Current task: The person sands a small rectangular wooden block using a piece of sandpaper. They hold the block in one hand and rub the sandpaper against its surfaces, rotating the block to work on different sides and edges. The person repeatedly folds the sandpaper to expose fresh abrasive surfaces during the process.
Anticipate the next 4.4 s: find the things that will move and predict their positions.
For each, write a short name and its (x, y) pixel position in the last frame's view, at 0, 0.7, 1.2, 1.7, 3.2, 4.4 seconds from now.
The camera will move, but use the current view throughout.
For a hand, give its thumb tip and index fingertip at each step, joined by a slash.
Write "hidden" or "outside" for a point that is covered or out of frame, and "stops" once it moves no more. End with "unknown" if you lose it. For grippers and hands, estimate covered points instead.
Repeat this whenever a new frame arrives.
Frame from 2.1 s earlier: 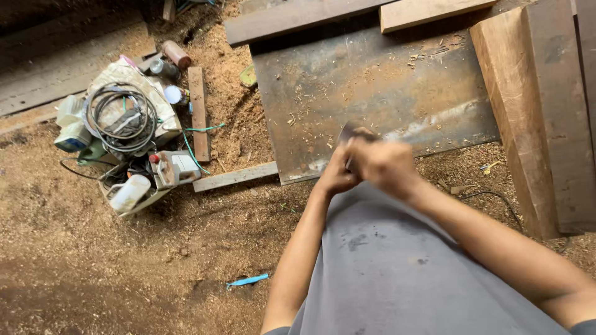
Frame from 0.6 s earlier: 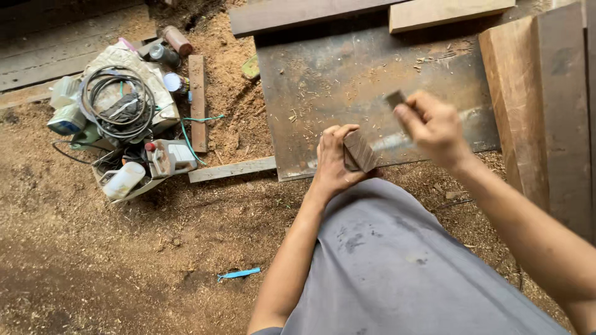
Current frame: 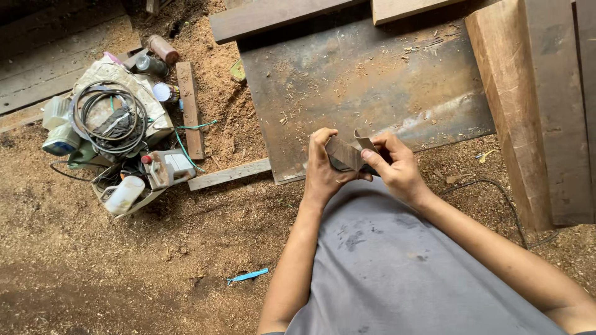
small rectangular wooden block: (344, 154) (337, 149) (341, 154) (348, 151) (328, 157) (349, 140)
folded piece of dark sandpaper: (365, 143) (344, 147) (346, 133) (356, 139) (346, 143) (352, 128)
left hand: (370, 175)/(333, 131) (359, 163)/(340, 124) (362, 165)/(338, 114) (370, 179)/(333, 123) (346, 153)/(328, 130) (354, 144)/(334, 101)
right hand: (366, 153)/(368, 149) (335, 163)/(338, 127) (344, 143)/(346, 110) (370, 139)/(351, 131) (337, 166)/(333, 143) (361, 122)/(345, 126)

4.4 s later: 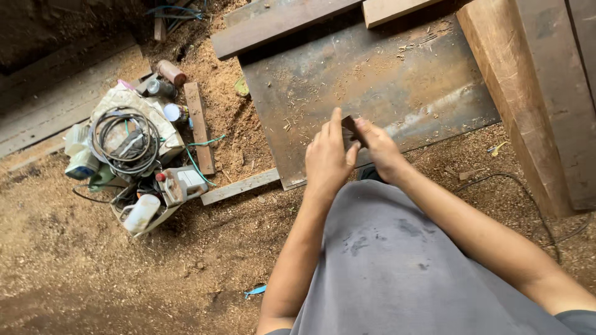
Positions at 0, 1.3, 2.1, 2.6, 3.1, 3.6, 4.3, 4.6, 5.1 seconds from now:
small rectangular wooden block: (349, 140) (355, 150) (367, 143) (365, 142) (360, 147) (364, 146) (366, 154) (366, 146) (362, 148)
folded piece of dark sandpaper: (353, 128) (354, 146) (363, 155) (374, 151) (357, 152) (353, 118) (350, 143) (352, 149) (352, 131)
left hand: (355, 144)/(331, 103) (352, 183)/(340, 168) (363, 180)/(351, 162) (362, 167)/(353, 151) (362, 177)/(346, 164) (372, 173)/(354, 156) (373, 180)/(356, 168) (367, 176)/(351, 165) (368, 175)/(348, 163)
right hand: (361, 122)/(346, 127) (355, 141)/(353, 151) (370, 138)/(365, 148) (384, 154)/(379, 144) (355, 145)/(350, 148) (355, 118)/(353, 121) (349, 142)/(345, 144) (352, 146)/(348, 149) (357, 135)/(350, 133)

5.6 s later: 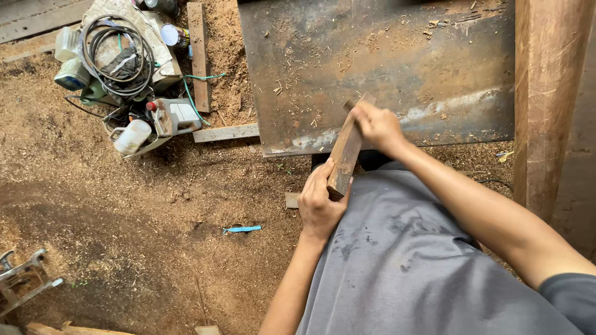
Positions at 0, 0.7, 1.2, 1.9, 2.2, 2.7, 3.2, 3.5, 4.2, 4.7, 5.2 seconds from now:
small rectangular wooden block: (347, 147) (354, 132) (350, 145) (357, 130) (343, 145) (347, 130) (351, 132) (345, 149) (321, 143) (318, 154) (326, 152)
folded piece of dark sandpaper: (352, 107) (316, 166) (336, 129) (338, 147) (344, 113) (331, 155) (333, 141) (348, 111) (309, 136) (330, 120) (339, 120)
left hand: (348, 182)/(329, 164) (344, 176)/(329, 165) (349, 176)/(331, 159) (353, 171)/(336, 153) (343, 172)/(325, 156) (344, 161)/(332, 152) (358, 160)/(342, 147) (352, 171)/(334, 155) (317, 171)/(304, 157) (312, 183)/(303, 161) (322, 186)/(320, 162)
right hand: (348, 119)/(345, 119) (333, 175)/(326, 165) (343, 134)/(343, 130) (348, 145)/(347, 144) (344, 116)/(346, 117) (347, 153)/(341, 141) (350, 141)/(350, 142) (347, 114)/(346, 114) (318, 145)/(317, 134) (329, 126)/(330, 115) (341, 123)/(342, 124)

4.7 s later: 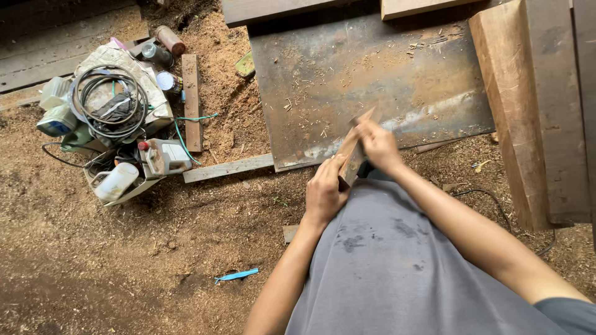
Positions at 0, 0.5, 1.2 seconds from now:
small rectangular wooden block: (353, 151) (362, 146) (371, 137)
folded piece of dark sandpaper: (357, 123) (364, 122) (371, 116)
left hand: (348, 181)/(341, 158) (360, 180)/(359, 156) (371, 167)/(365, 146)
right hand: (358, 127)/(355, 120) (368, 124)/(365, 127) (369, 126)/(368, 125)

